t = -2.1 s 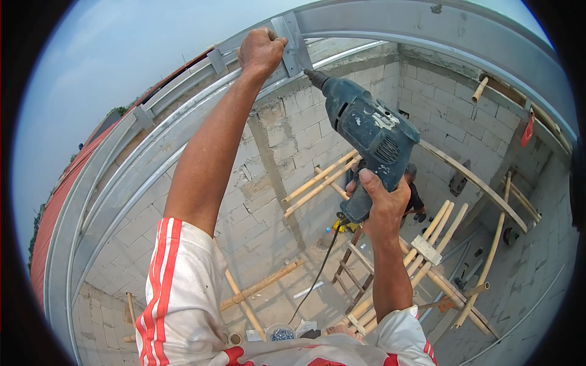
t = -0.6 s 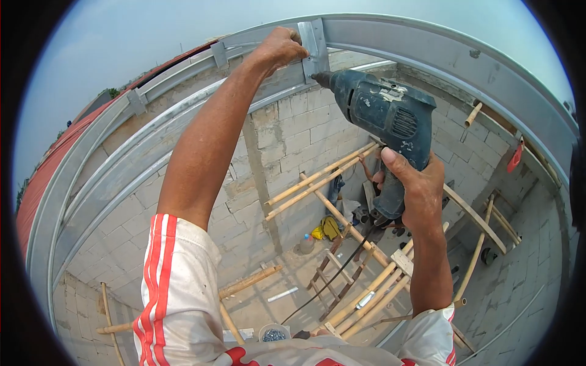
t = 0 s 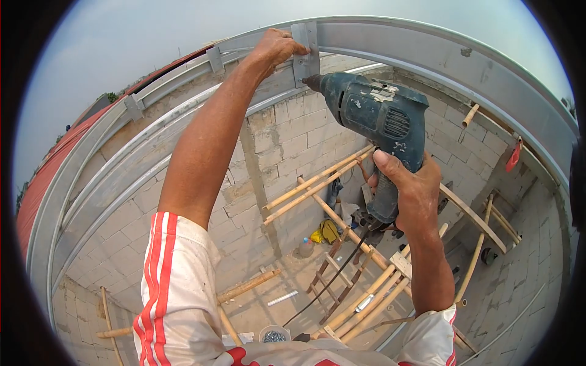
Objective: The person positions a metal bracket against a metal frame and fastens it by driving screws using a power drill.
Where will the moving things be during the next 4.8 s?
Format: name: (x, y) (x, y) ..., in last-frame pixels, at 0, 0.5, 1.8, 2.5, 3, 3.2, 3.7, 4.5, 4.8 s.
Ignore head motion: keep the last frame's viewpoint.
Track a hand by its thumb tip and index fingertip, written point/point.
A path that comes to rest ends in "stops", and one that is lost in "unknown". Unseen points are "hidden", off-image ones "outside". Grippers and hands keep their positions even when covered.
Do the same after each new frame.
teal corded power drill: (380, 113) (381, 109) (381, 105) (381, 98) stops
right hand: (378, 153)/(384, 152) (379, 150)/(388, 146) (391, 143)/(382, 140) (394, 134)/(386, 136) (388, 140)/(382, 137) (388, 140)/(383, 136) unknown

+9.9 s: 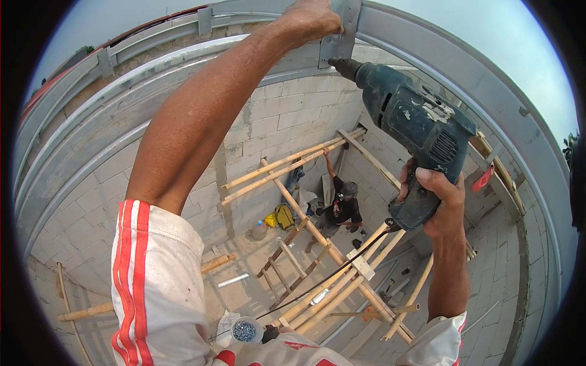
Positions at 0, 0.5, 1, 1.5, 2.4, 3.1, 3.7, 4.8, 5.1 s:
teal corded power drill: (420, 117) (413, 114) (412, 110) (417, 125) (379, 247) (321, 254) (314, 263) (301, 288) (300, 287)
small silver screw: hidden hidden hidden hidden hidden hidden hidden (200, 250) (198, 285)
right hand: (423, 173)/(413, 156) (416, 173)/(407, 153) (413, 171)/(406, 156) (419, 180)/(405, 162) (374, 278)/(362, 261) (326, 286)/(316, 272) (317, 294)/(309, 281) (316, 327)/(297, 307) (314, 327)/(295, 310)

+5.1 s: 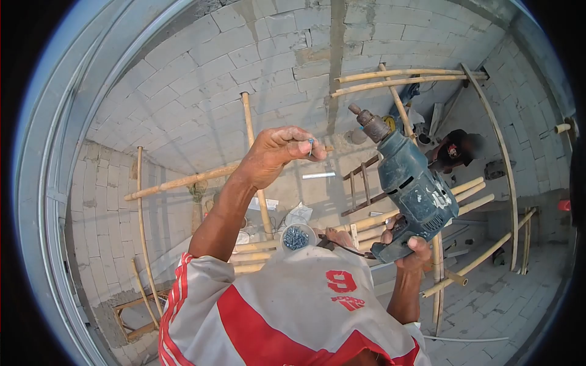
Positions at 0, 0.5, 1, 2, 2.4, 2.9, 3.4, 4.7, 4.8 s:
teal corded power drill: (417, 188) (405, 188) (397, 195) (391, 196) (386, 199) (380, 206) (377, 205) (378, 195) (378, 194)
small silver screw: hidden hidden hidden hidden hidden (278, 161) (283, 160) (285, 137) (288, 134)
left hand: (304, 147)/(311, 146) (297, 250)/(298, 245) (287, 241)/(294, 238) (290, 246)/(290, 241) (292, 232)/(292, 229) (283, 168)/(281, 161) (283, 165)/(281, 156) (282, 146)/(286, 137) (285, 143)/(291, 133)
right hand: (413, 240)/(399, 213) (406, 240)/(394, 214) (399, 245)/(386, 218) (395, 243)/(382, 217) (394, 248)/(381, 221) (392, 252)/(378, 225) (389, 252)/(375, 225) (387, 245)/(370, 222) (385, 246)/(370, 220)

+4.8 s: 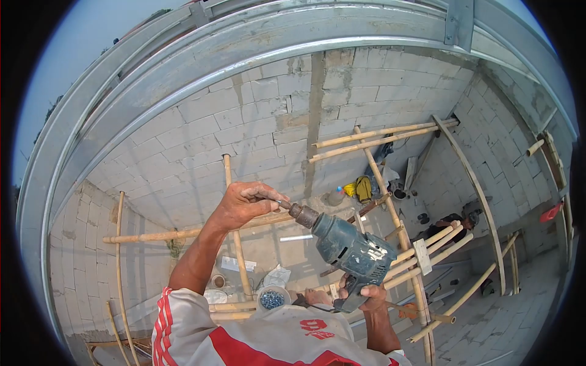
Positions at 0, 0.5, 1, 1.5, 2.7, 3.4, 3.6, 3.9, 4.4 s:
teal corded power drill: (354, 249) (402, 236) (464, 209) (508, 147) (525, 102) (546, 80) (547, 80) (548, 79) (549, 71)
small silver screw: (277, 201) (341, 145) (425, 71) (460, 24) (457, 6) outside stops
left hand: (275, 208)/(280, 200) (336, 147)/(343, 142) (422, 88)/(437, 92) outside outside/(419, 2) (416, 30)/(381, 12) (416, 30)/(383, 12) (416, 25)/(392, 11) (416, 29)/(390, 13)
right hand: (364, 291)/(349, 271) (390, 288)/(382, 260) (430, 268)/(433, 231) (481, 207)/(477, 176) (512, 158)/(501, 144) (545, 130)/(533, 129) unknown

